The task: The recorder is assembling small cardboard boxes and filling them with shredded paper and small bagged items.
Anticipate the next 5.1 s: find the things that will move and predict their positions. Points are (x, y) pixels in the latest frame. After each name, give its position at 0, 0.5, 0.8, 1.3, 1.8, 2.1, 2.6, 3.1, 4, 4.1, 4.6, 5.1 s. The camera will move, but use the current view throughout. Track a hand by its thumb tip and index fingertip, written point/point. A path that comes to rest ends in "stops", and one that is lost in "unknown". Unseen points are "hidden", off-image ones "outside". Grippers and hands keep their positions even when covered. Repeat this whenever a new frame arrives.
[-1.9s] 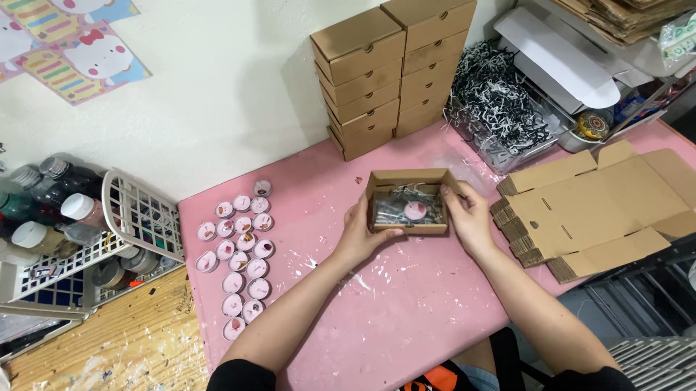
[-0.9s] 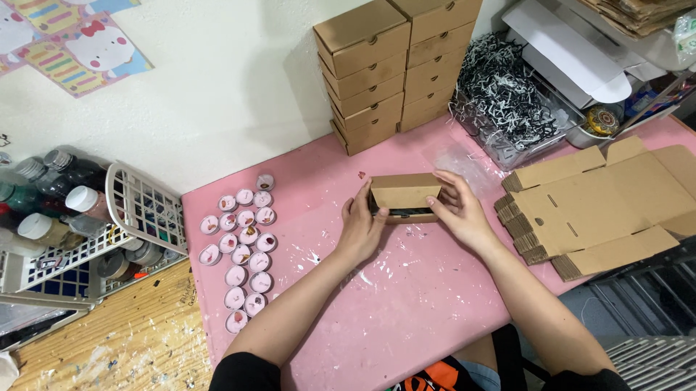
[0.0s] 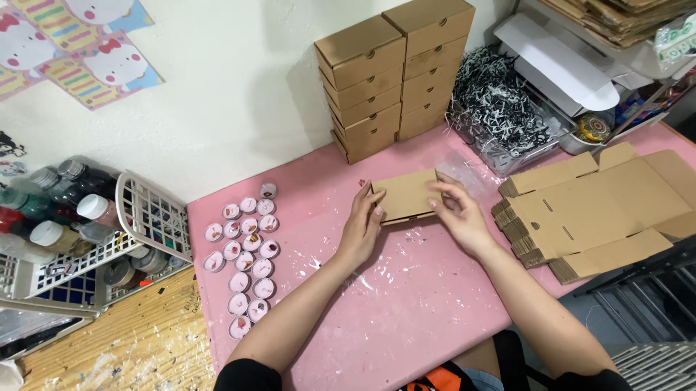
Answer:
small brown cardboard box: (406, 197) (389, 190) (328, 181) (312, 148) stops
small brown folding cardboard box: (598, 209) (598, 209) (598, 209) (598, 209) (598, 209) (598, 209) (598, 209) (634, 193) (453, 196) (434, 210) (394, 221) (393, 232)
left hand: (380, 208)/(382, 191) (391, 218)/(360, 176) (325, 200)/(300, 167) (320, 187)/(310, 164) (336, 186)/(323, 164) (381, 219)/(372, 192) (464, 227)/(466, 194) (503, 238)/(514, 199) (415, 229)/(401, 132) (408, 231)/(375, 142) (357, 205)/(328, 177) (360, 217)/(333, 184)
right hand: (431, 203)/(429, 187) (422, 204)/(422, 183) (390, 225)/(381, 195) (330, 188)/(327, 168) (352, 175)/(350, 149) (432, 180)/(433, 158) (509, 192)/(523, 193) (525, 192)/(523, 188) (450, 258)/(445, 249) (432, 264)/(428, 258) (472, 230)/(483, 199) (450, 220)/(439, 187)

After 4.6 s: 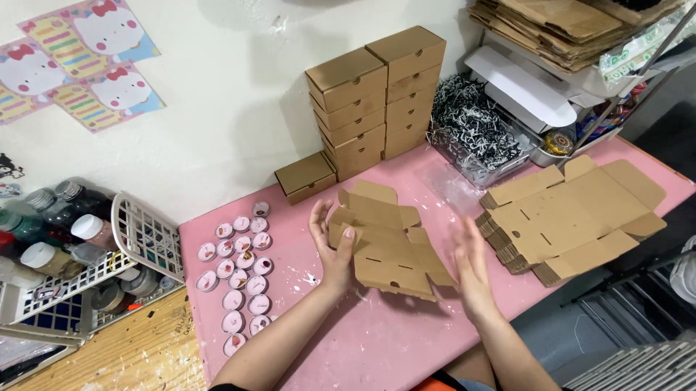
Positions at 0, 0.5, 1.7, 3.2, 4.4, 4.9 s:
small brown folding cardboard box: (386, 241) (386, 252) (401, 238) (407, 217) stops
left hand: (350, 229)/(321, 203) (353, 240)/(326, 210) (374, 284)/(373, 229) (382, 254)/(377, 224) (448, 189)/(442, 163) (500, 149)/(494, 110)
right hand: (459, 248)/(467, 219) (438, 239)/(426, 209) (468, 248)/(428, 219) (420, 245)/(417, 237) (483, 152)/(511, 129) (512, 128)/(513, 114)

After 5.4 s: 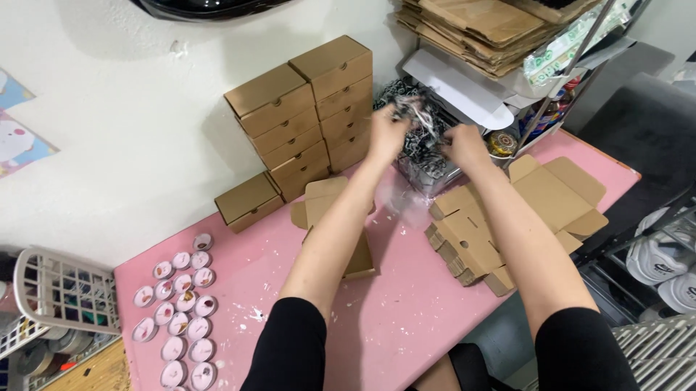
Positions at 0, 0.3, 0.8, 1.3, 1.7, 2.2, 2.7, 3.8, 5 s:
small brown folding cardboard box: (346, 239) (346, 239) (346, 239) (346, 239) (346, 239) (333, 248) (332, 244) (336, 237) (326, 243)
bunch of black and white shredded paper: (411, 112) (361, 113) (309, 182) (339, 146) (321, 218) (333, 254) (331, 258) (342, 256) (311, 275)
small clear plastic bag: hidden hidden hidden hidden hidden hidden hidden (401, 198) (356, 193)
left hand: (409, 120)/(416, 108) (365, 108)/(372, 96) (325, 171)/(332, 162) (341, 145)/(357, 124) (319, 215)/(326, 195) (325, 259)/(337, 222) (319, 248)/(327, 247) (352, 256)/(344, 251) (341, 231)/(325, 200)
right hand: (443, 151)/(444, 138) (441, 163)/(420, 132) (444, 137)/(447, 133) (375, 153)/(372, 152) (418, 88)/(429, 94) (363, 195)/(350, 174) (360, 244)/(355, 238) (402, 218)/(402, 214) (371, 204)/(370, 198)

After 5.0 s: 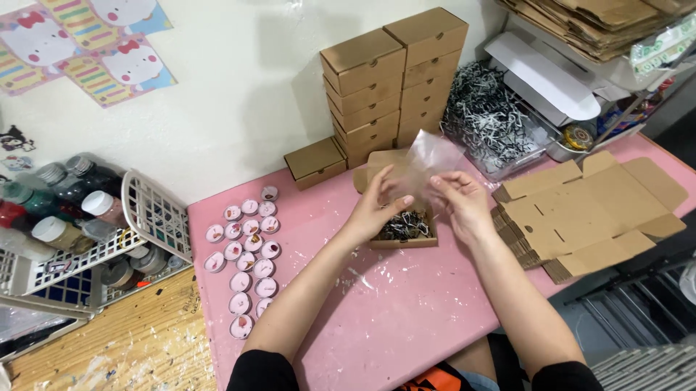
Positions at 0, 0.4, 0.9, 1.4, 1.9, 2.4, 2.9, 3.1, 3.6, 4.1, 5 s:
small clear plastic bag: (426, 165) (399, 196) (398, 220) (394, 222) (387, 228) (386, 231) (376, 214) (369, 212) (368, 198) (286, 166) (316, 204)
pink tealight candle with dark decoration: (270, 250) (270, 250) (270, 250) (270, 250) (270, 250) (270, 250) (270, 250) (270, 250) (270, 250) (270, 250) (332, 178)
left hand: (408, 200)/(392, 168) (391, 195)/(373, 169) (391, 204)/(391, 181) (394, 214)/(394, 194) (391, 222)/(395, 203) (381, 218)/(382, 210) (353, 199)/(352, 194) (348, 198)/(347, 198) (344, 189)/(344, 187) (274, 164)/(268, 164) (310, 193)/(308, 185)
right hand: (439, 179)/(438, 173) (405, 229)/(421, 179) (416, 216)/(414, 207) (410, 222)/(413, 204) (410, 225)/(407, 217) (405, 224)/(399, 208) (398, 231)/(393, 228) (396, 230)/(393, 226) (392, 229)/(394, 226) (321, 281)/(318, 261) (338, 199)/(327, 166)

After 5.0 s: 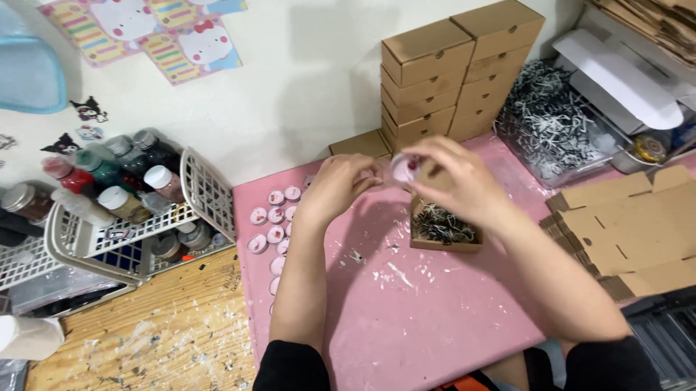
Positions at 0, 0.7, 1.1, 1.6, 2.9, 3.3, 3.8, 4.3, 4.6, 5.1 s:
small brown folding cardboard box: (445, 212) (445, 212) (445, 212) (445, 212) (455, 206) (455, 200) (448, 200) (448, 202) (443, 204) (440, 208)
small clear plastic bag: (389, 190) (397, 201) (398, 200) (447, 177) (474, 199) stops
pink tealight candle with dark decoration: (406, 167) (403, 169) (395, 208) (459, 183) (490, 200) stops
left hand: (378, 180)/(377, 172) (401, 195)/(397, 185) (398, 184)/(395, 175) (412, 170)/(406, 165) (443, 247)/(422, 190) (450, 253)/(426, 198) (443, 253)/(420, 194) (442, 240)/(411, 190) (438, 232)/(411, 184) (436, 235)/(402, 187)
right hand: (408, 188)/(402, 154) (417, 180)/(391, 163) (423, 178)/(399, 163) (465, 190)/(457, 175) (486, 201)/(479, 199) (492, 198)/(490, 190) (486, 202)/(486, 192) (478, 206)/(481, 197) (461, 222)/(472, 196) (452, 240)/(471, 188)

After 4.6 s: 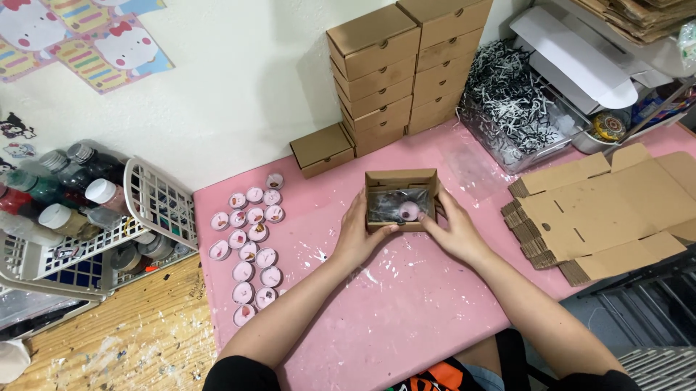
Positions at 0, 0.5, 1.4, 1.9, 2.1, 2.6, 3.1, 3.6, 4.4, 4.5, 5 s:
small brown folding cardboard box: (401, 200) (398, 204) (397, 204) (394, 204) (394, 204) (398, 195) (325, 154) (311, 135) (322, 131) stops
flat cardboard box blank: (604, 209) (604, 209) (604, 209) (604, 209) (604, 209) (604, 209) (604, 209) (604, 209) (604, 209) (604, 209) (631, 195)
left hand: (398, 229)/(368, 181) (398, 231)/(361, 184) (388, 218)/(365, 187) (382, 214)/(369, 193) (379, 213)/(372, 194) (377, 211)/(345, 178) (326, 184)/(287, 134) (320, 156)/(280, 128) (361, 144)/(324, 123) (404, 158)/(385, 128) (526, 230)/(529, 213)
right hand: (422, 216)/(432, 188) (414, 236)/(429, 181) (420, 221)/(420, 191) (419, 220)/(415, 201) (413, 228)/(410, 205) (429, 200)/(434, 175) (357, 179)/(348, 148) (337, 154)/(347, 146) (509, 180)/(514, 173) (524, 201)/(536, 199) (552, 184)/(554, 180)

